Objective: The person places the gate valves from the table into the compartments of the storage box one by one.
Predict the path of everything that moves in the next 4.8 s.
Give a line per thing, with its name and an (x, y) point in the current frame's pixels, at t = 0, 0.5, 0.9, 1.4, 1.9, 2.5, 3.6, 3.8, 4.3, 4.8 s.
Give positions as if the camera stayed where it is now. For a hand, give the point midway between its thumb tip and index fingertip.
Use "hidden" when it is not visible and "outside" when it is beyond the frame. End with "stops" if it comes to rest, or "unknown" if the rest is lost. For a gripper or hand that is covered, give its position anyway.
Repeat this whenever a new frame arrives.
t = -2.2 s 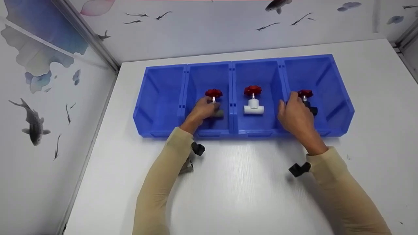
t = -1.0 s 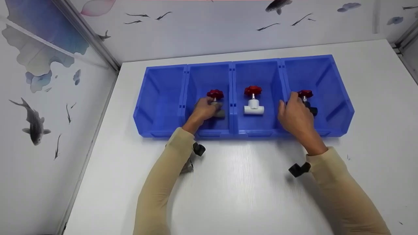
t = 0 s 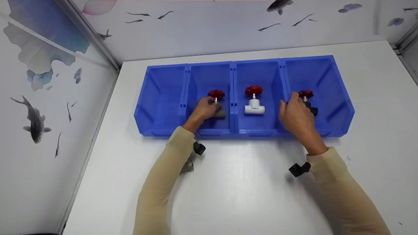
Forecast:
left hand: (223, 105) (222, 104) (221, 103) (221, 104) (220, 103) (219, 103) (211, 119) (210, 120) (199, 126) (182, 134)

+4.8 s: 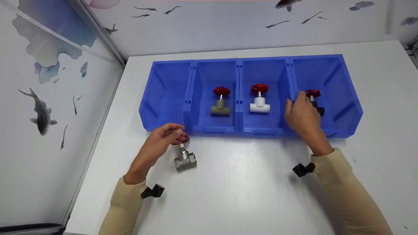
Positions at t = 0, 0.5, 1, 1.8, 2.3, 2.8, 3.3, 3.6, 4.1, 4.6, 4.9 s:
left hand: (187, 131) (180, 140) (179, 147) (181, 151) (185, 149) (187, 148) stops

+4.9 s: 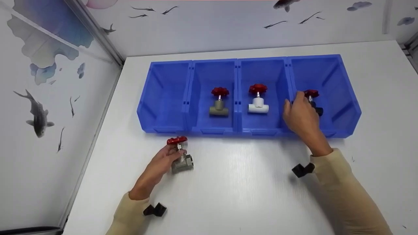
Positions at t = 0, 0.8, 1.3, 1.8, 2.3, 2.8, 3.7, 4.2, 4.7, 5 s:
silver metal gate valve with red handwheel: (180, 155) (180, 154) (180, 154) (179, 154) (180, 154) (181, 153) (178, 150) (176, 148) (173, 144) (170, 141)
left hand: (187, 147) (187, 150) (188, 148) (187, 149) (188, 149) (189, 150) (187, 147) (185, 144) (180, 139) (177, 136)

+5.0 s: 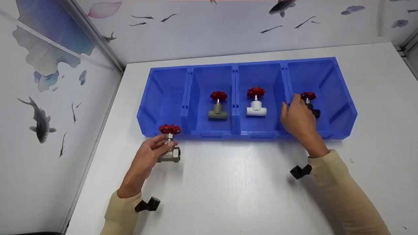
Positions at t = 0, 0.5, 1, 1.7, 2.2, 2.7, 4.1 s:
silver metal gate valve with red handwheel: (169, 145) (167, 139) (165, 131) (165, 121) (166, 116) (168, 111) (171, 105)
left hand: (176, 140) (173, 135) (171, 127) (170, 116) (172, 111) (174, 106) (177, 101)

